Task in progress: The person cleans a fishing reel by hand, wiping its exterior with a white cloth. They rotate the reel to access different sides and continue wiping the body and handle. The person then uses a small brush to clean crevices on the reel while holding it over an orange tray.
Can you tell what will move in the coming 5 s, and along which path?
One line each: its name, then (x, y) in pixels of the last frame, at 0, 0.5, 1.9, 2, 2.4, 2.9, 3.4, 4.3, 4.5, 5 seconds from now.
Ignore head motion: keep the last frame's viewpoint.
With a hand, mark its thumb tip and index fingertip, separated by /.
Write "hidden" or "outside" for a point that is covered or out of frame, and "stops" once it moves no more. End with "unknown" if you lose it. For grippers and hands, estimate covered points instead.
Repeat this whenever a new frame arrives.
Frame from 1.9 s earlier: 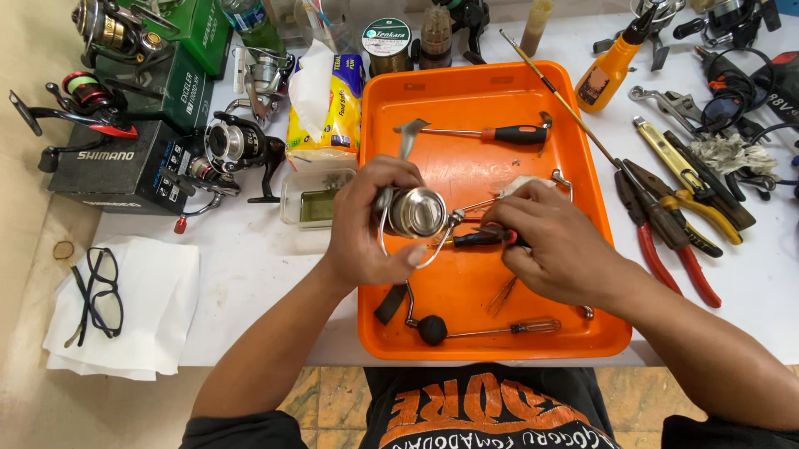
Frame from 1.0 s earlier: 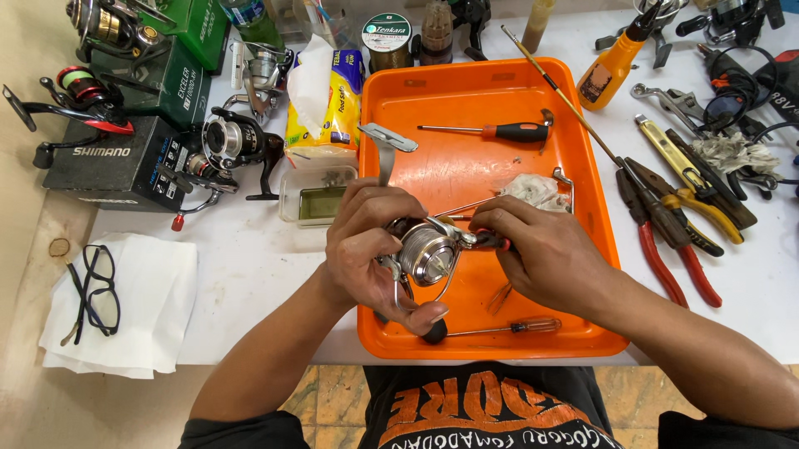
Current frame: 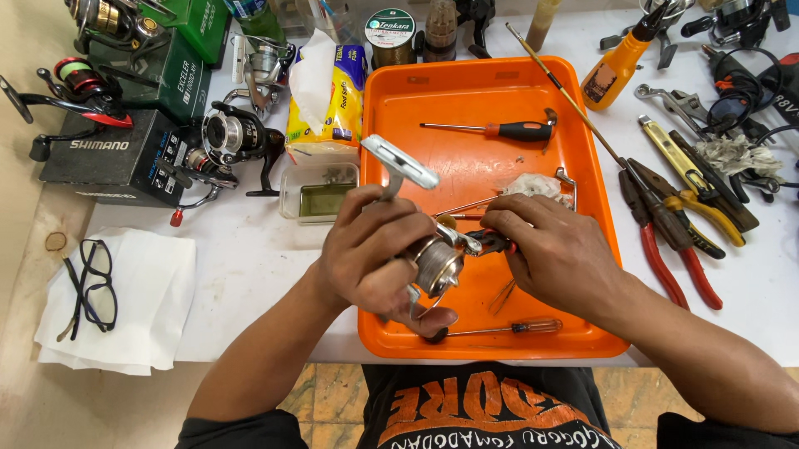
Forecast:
silver spinning fishing reel: (427, 256) (429, 252) (435, 251) (436, 250) (442, 251) (443, 256) (443, 261) (446, 266) (443, 265) (445, 258)
small red and black needle-nose pliers: (492, 241) (491, 247) (493, 249) (494, 249) (495, 252) (497, 258) stops
left hand: (455, 329)/(408, 278) (458, 315)/(417, 258) (454, 306)/(448, 257) (456, 308)/(449, 258) (461, 312)/(450, 267) (459, 311)/(449, 268) (460, 322)/(449, 269) (460, 314)/(456, 269) (456, 317)/(454, 262) (465, 307)/(460, 266)
right hand: (516, 239)/(486, 231) (508, 267)/(497, 258) (476, 262)/(487, 255) (479, 263)/(493, 250) (483, 262)/(505, 264) (486, 264)/(508, 273) (484, 271)/(499, 283) (490, 273)/(505, 285) stops

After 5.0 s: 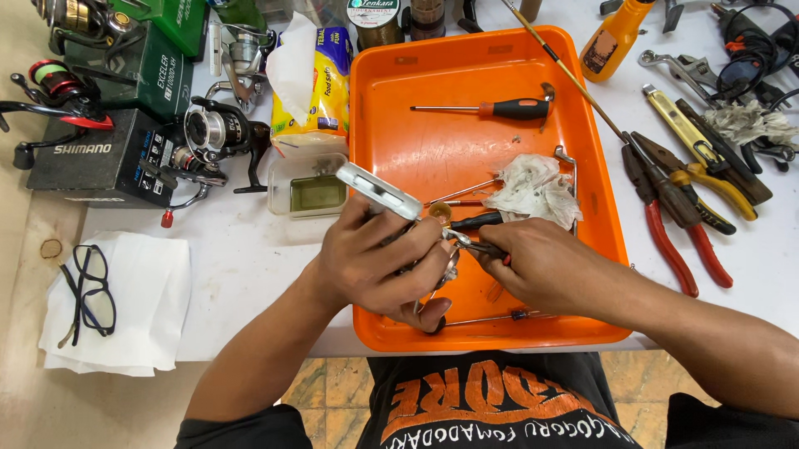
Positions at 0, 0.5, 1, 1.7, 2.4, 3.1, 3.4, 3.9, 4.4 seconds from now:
silver spinning fishing reel: (431, 253) (434, 253) (437, 259) (429, 260) (394, 206) (417, 216) (422, 218) (417, 222) (416, 224)
small red and black needle-nose pliers: (492, 251) (496, 250) (499, 256) (493, 257) (525, 172) (520, 172) (522, 175) (520, 177) (521, 184)
left hand: (452, 304)/(447, 261) (456, 303)/(451, 263) (455, 310)/(452, 264) (438, 311)/(441, 250) (327, 162)/(398, 160) (357, 168)/(436, 170) (359, 171)/(439, 173) (343, 169)/(445, 171) (329, 173)/(444, 174)
right hand: (489, 257)/(503, 273) (493, 258)/(505, 270) (496, 263)/(508, 276) (484, 263)/(495, 281) (528, 194)/(528, 166) (521, 195)/(530, 165) (511, 184)/(524, 162) (499, 185)/(510, 172) (494, 188)/(503, 175)

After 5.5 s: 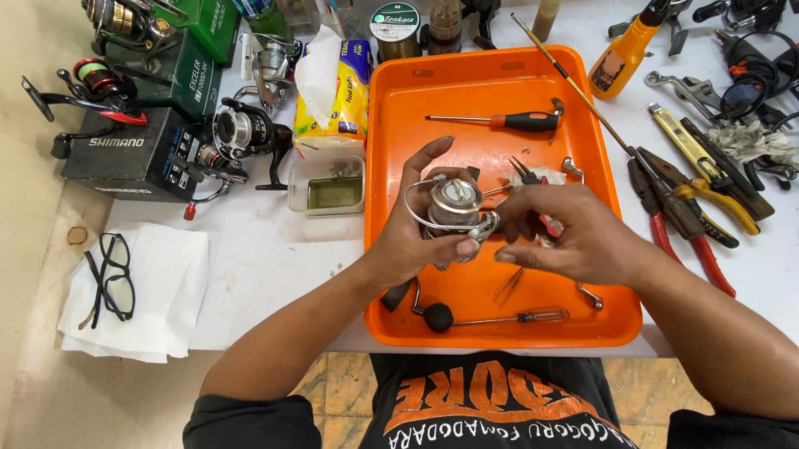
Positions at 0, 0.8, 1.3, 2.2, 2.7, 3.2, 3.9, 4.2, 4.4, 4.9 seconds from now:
silver spinning fishing reel: (454, 212) (476, 226) (465, 228) (464, 244) (467, 242) (465, 232) (428, 204) (424, 205) (425, 208) (429, 210)
left hand: (478, 259)/(448, 148) (494, 297)/(474, 185) (500, 268)/(471, 184) (491, 269)/(476, 227) (493, 266)/(469, 216) (488, 245)/(465, 191) (397, 240)/(459, 156) (398, 207)/(450, 142) (399, 207)/(454, 146) (405, 206)/(456, 142)
right hand: (496, 258)/(494, 234) (496, 270)/(501, 251) (489, 277)/(497, 248) (483, 267)/(492, 246) (486, 267)/(491, 248) (480, 264)/(496, 243) (486, 266)/(489, 240) (485, 270)/(496, 244) (485, 267)/(498, 245) (488, 262)/(499, 245)

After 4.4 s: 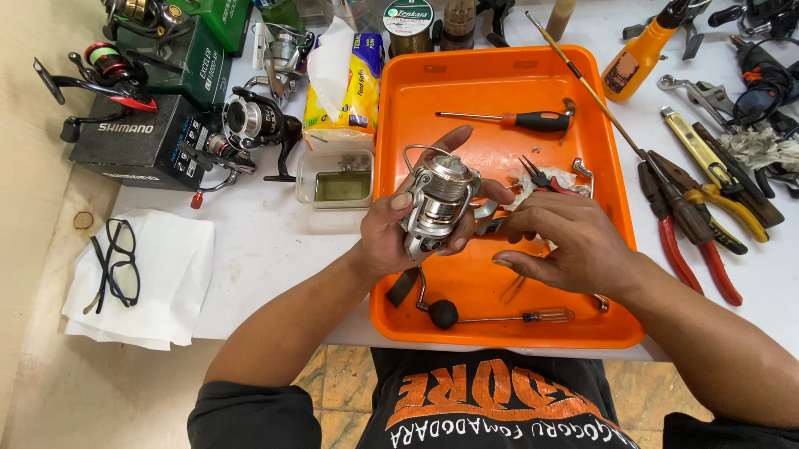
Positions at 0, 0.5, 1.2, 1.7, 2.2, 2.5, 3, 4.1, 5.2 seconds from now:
silver spinning fishing reel: (438, 202) (442, 204) (449, 207) (450, 207) (452, 208) (452, 209) (483, 230) (472, 232) (486, 245)
left hand: (413, 200)/(469, 141) (419, 200)/(470, 138) (429, 208)/(473, 141) (430, 209)/(474, 140) (430, 208)/(474, 141) (433, 211)/(473, 142) (486, 267)/(481, 160) (446, 231)/(491, 159) (490, 266)/(499, 174)
right hand: (494, 264)/(509, 243) (497, 259)/(509, 242) (497, 258)/(508, 243) (496, 258)/(510, 243) (497, 255)/(511, 242) (496, 255)/(510, 242) (513, 252)/(521, 228) (535, 228)/(525, 214) (521, 250)/(514, 234)

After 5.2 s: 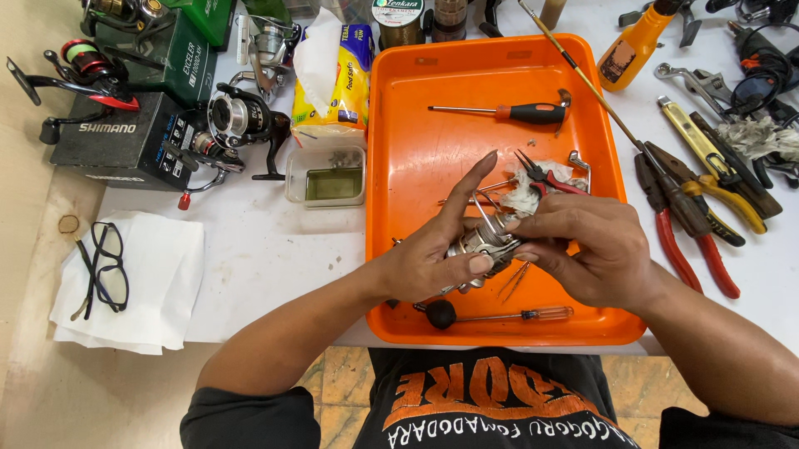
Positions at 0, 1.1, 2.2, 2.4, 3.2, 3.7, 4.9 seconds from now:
silver spinning fishing reel: (481, 246) (481, 265) (474, 252) (470, 242) (466, 212) (457, 206) (463, 204)
left hand: (485, 267)/(493, 170) (466, 251)/(517, 187) (454, 244)/(500, 165) (453, 244)/(491, 157) (488, 263)/(427, 142) (475, 249)/(420, 124) (492, 249)/(414, 128)
right hand: (516, 251)/(508, 235) (531, 246)/(518, 228) (524, 237)/(514, 212) (523, 234)/(510, 208) (518, 231)/(512, 197) (514, 229)/(510, 199) (512, 236)/(510, 196)

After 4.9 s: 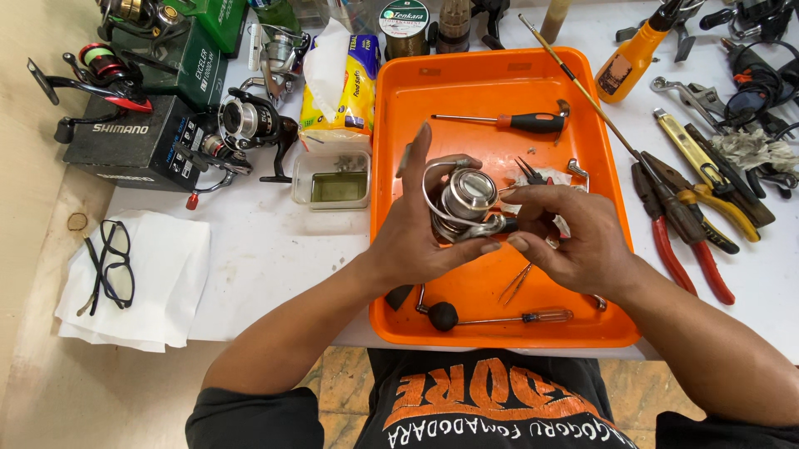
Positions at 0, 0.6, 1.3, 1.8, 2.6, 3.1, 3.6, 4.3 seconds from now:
silver spinning fishing reel: (466, 205) (466, 209) (466, 205) (466, 204) (460, 178) (446, 152) (425, 157) (431, 150)
small red and black needle-nose pliers: (537, 180) (537, 180) (537, 180) (537, 180) (537, 180) hidden hidden (551, 172)
left hand: (493, 249)/(420, 132) (496, 249)/(433, 151) (497, 243)/(424, 140) (486, 237)/(418, 122) (425, 156)/(425, 114) (409, 125)/(441, 81) (371, 129)/(443, 88) (362, 120)/(423, 84)
right hand: (513, 237)/(511, 198) (503, 243)/(501, 225) (506, 242)/(504, 223) (505, 241)/(504, 211) (482, 233)/(482, 186) (464, 208)/(493, 150) (497, 153)/(487, 179) (566, 183)/(564, 167)

